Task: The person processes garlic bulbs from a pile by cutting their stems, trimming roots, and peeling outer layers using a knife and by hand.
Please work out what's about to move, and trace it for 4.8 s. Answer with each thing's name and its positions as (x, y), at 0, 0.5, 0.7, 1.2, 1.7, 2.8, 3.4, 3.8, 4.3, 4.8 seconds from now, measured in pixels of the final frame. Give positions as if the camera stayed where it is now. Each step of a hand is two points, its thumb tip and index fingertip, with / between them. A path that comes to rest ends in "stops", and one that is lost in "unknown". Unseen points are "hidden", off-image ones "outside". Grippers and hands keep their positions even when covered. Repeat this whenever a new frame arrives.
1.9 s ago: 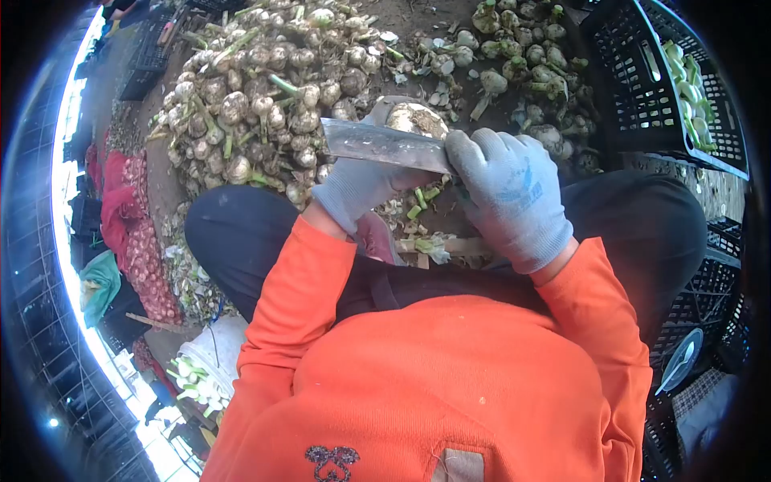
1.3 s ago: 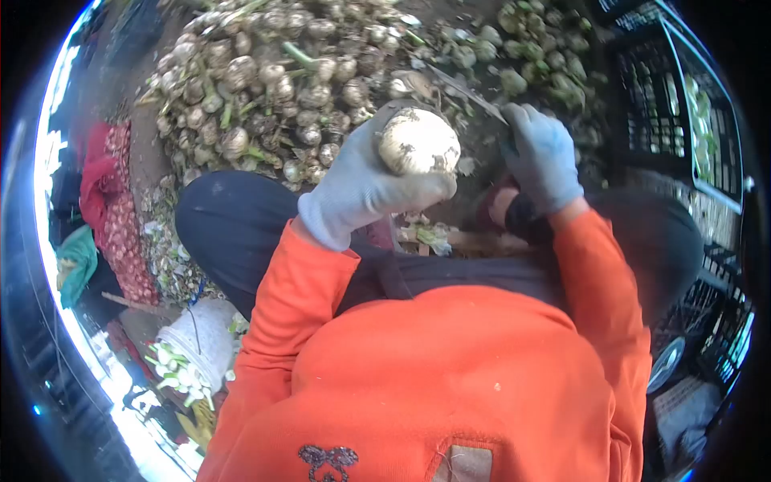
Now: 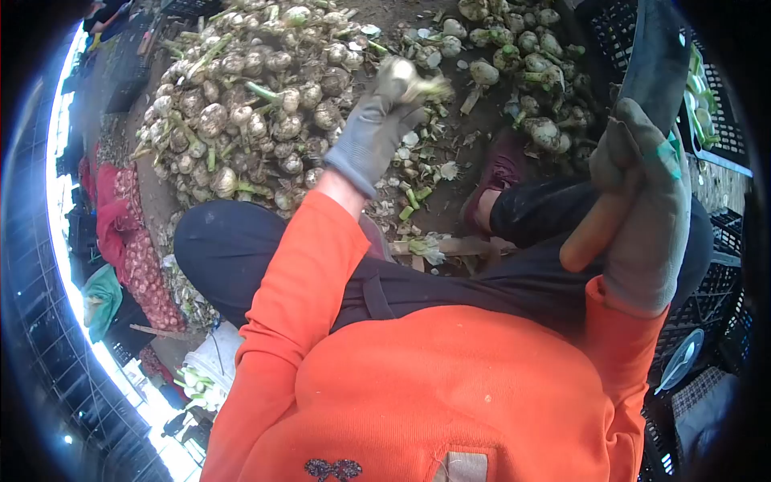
cleaver with wooden handle: (651, 90) (598, 41) (570, 41) (433, 89) (444, 112) (376, 169) (421, 84) (579, 57) (553, 54) (532, 54)
small garlic bulb with thin stem: hidden hidden (383, 105) (389, 105) (363, 121) (382, 142) (350, 136) (503, 18) hidden hidden
left hand: (389, 85)/(404, 76) (376, 116)/(371, 97) (381, 96)/(385, 102) (409, 105)/(390, 104) (357, 102)/(354, 99) (397, 187)/(383, 127) (377, 158)/(359, 119) (371, 57)/(363, 43) (303, 106)/(291, 80) (298, 120)/(276, 89)
right hand: (638, 117)/(609, 115) (586, 70)/(584, 88) (556, 73)/(556, 87) (478, 138)/(477, 115) (450, 156)/(452, 142) (420, 197)/(425, 170) (449, 124)/(451, 114) (547, 124)/(556, 94) (528, 117)/(539, 84) (510, 121)/(516, 93)

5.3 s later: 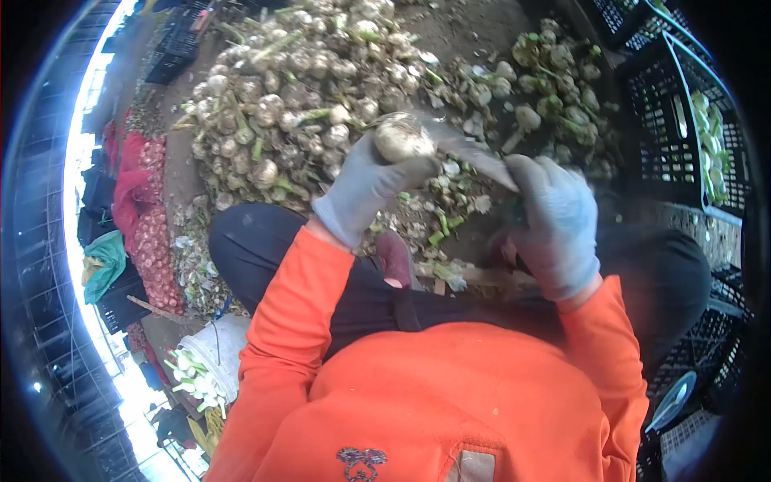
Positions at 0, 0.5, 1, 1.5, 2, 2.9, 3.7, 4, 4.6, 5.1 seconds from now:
cleaver with wooden handle: (476, 157) (436, 202) (492, 130) (482, 129) (596, 117) (617, 116) (462, 171) (440, 209) (486, 130) (484, 160)
garlic bulb with long green stem: (401, 139) (438, 168) (376, 156) (403, 150) (412, 111) hidden hidden hidden hidden hidden
large garlic bulb with yellow-green stem: hidden hidden hidden hidden hidden hidden (454, 139) (445, 166) (415, 172) (396, 138)
left hand: (432, 160)/(421, 133) (445, 223)/(453, 183) (407, 178)/(386, 130) (414, 161)/(408, 136) (413, 101)/(421, 104) (420, 138)/(421, 114) (475, 186)/(475, 176) (445, 226)/(460, 194) (401, 218)/(411, 160) (414, 147)/(421, 120)
right hand: (516, 188)/(516, 178) (490, 200)/(478, 174) (499, 174)/(503, 157) (483, 179)/(490, 166) (572, 160)/(576, 147) (600, 147)/(597, 144) (516, 204)/(509, 172) (498, 219)/(484, 188) (503, 171)/(501, 149) (481, 198)/(489, 186)

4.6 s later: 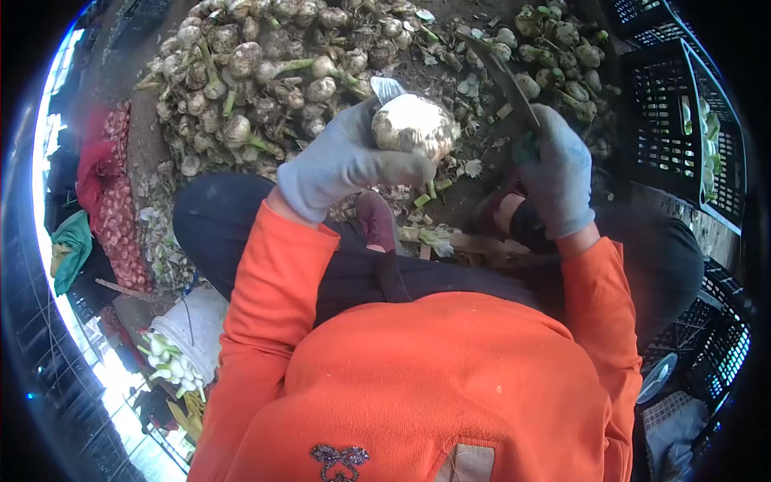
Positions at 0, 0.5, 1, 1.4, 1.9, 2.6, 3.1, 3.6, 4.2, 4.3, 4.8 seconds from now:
cleaver with wooden handle: (512, 90) (482, 122) (605, 106) (532, 119) (455, 110) (462, 113) stops
large garlic bulb with yellow-green stem: (413, 129) (385, 91) (536, 43) (601, 81) stops
left hand: (429, 178)/(430, 112) (448, 96)/(447, 68) (524, 56)/(520, 44) outside/(393, 4) (335, 33)/(357, 30) outside/(315, 37) (223, 55)/(240, 28) (246, 53)/(254, 46) (243, 44)/(243, 43) (296, 48)/(292, 44) (256, 61)/(263, 51)
right hand: (523, 136)/(525, 113) (493, 162)/(501, 151) (612, 148)/(608, 136) (543, 150)/(548, 135) (483, 142)/(489, 130) (519, 134)/(513, 141) unknown

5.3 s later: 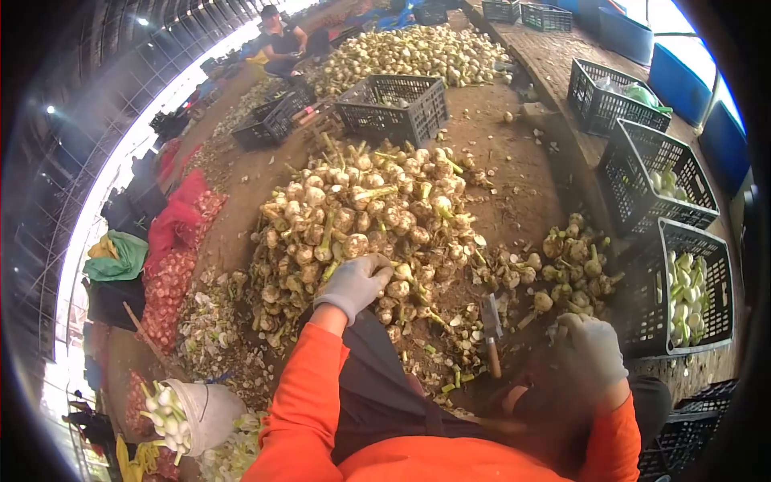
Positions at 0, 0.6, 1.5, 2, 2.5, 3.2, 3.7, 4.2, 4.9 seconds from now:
cleaver with wooden handle: (492, 323) (492, 323) (492, 323) (492, 323) (492, 323) (491, 321) (493, 285) (464, 314) (503, 295)
small garlic bulb with green stem: hidden hidden (419, 279) (409, 265) (420, 260) (426, 310) (429, 325) (452, 329) (483, 300)
left hand: (382, 268)/(379, 264) (387, 252)/(377, 264) (390, 262)/(396, 261) (412, 289)/(414, 271) (415, 235)/(420, 241) (424, 286)/(439, 294) (442, 312)/(438, 308) (466, 328)/(457, 327) (466, 314)/(474, 309)
right hand: (561, 339)/(564, 321) (559, 347)/(564, 332) (567, 351)/(566, 337) (547, 365)/(545, 354) (545, 362)/(542, 351) (493, 362)/(504, 340) (507, 327)/(504, 323) (488, 359)/(499, 343) (506, 341)/(514, 320)

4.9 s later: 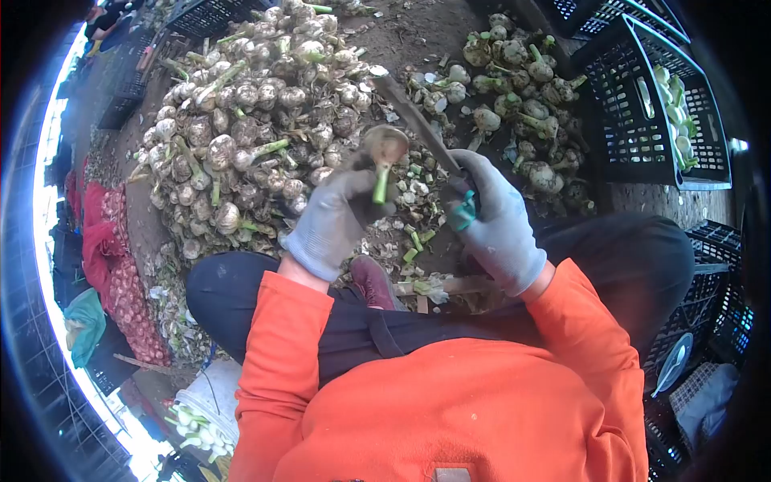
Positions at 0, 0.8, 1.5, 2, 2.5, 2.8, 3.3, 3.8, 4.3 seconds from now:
cleaver with wooden handle: (419, 127) (391, 204) (462, 141) hidden hidden hidden hidden hidden hidden
small garlic bulb with green stem: (385, 146) (395, 179) (536, 71) hidden hidden hidden hidden hidden hidden
left hand: (369, 177)/(380, 163) (411, 218)/(414, 197) (461, 101)/(466, 89) (415, 109)/(445, 123) (322, 80)/(339, 46) (414, 133)/(347, 87) (207, 269)/(144, 240) (179, 326)/(175, 307) (210, 289)/(212, 271)
right hand: (449, 199)/(450, 161) (454, 204)/(441, 178) (475, 204)/(478, 172) (475, 164)/(462, 168) (337, 33)/(306, 61) (400, 18)/(377, 29) (194, 131)/(187, 144) (128, 241)/(130, 229) (268, 134)/(280, 140)

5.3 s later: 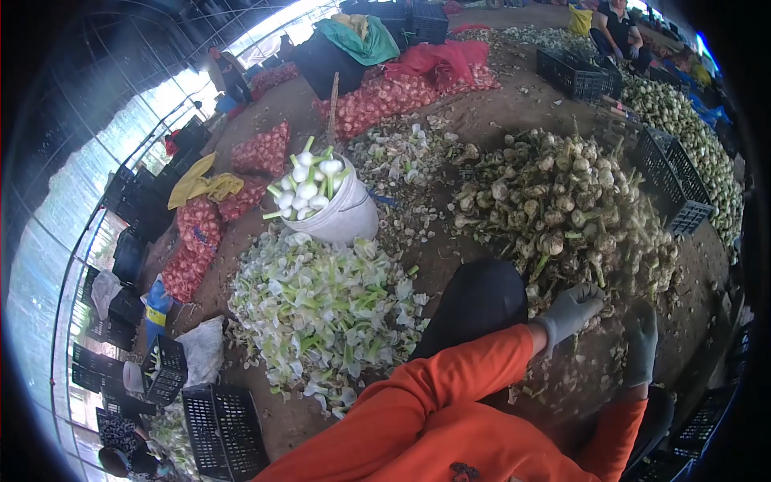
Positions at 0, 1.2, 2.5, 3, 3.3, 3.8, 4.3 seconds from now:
left hand: (598, 304)/(602, 299) (598, 303)/(603, 297) (599, 296)/(601, 301) (596, 287)/(592, 307) (599, 292)/(601, 303) (584, 304)/(597, 302) (589, 299)/(599, 301)
right hand: (635, 313)/(639, 297) (603, 326)/(607, 313) (601, 330)/(608, 315) (600, 336)/(605, 323) stops

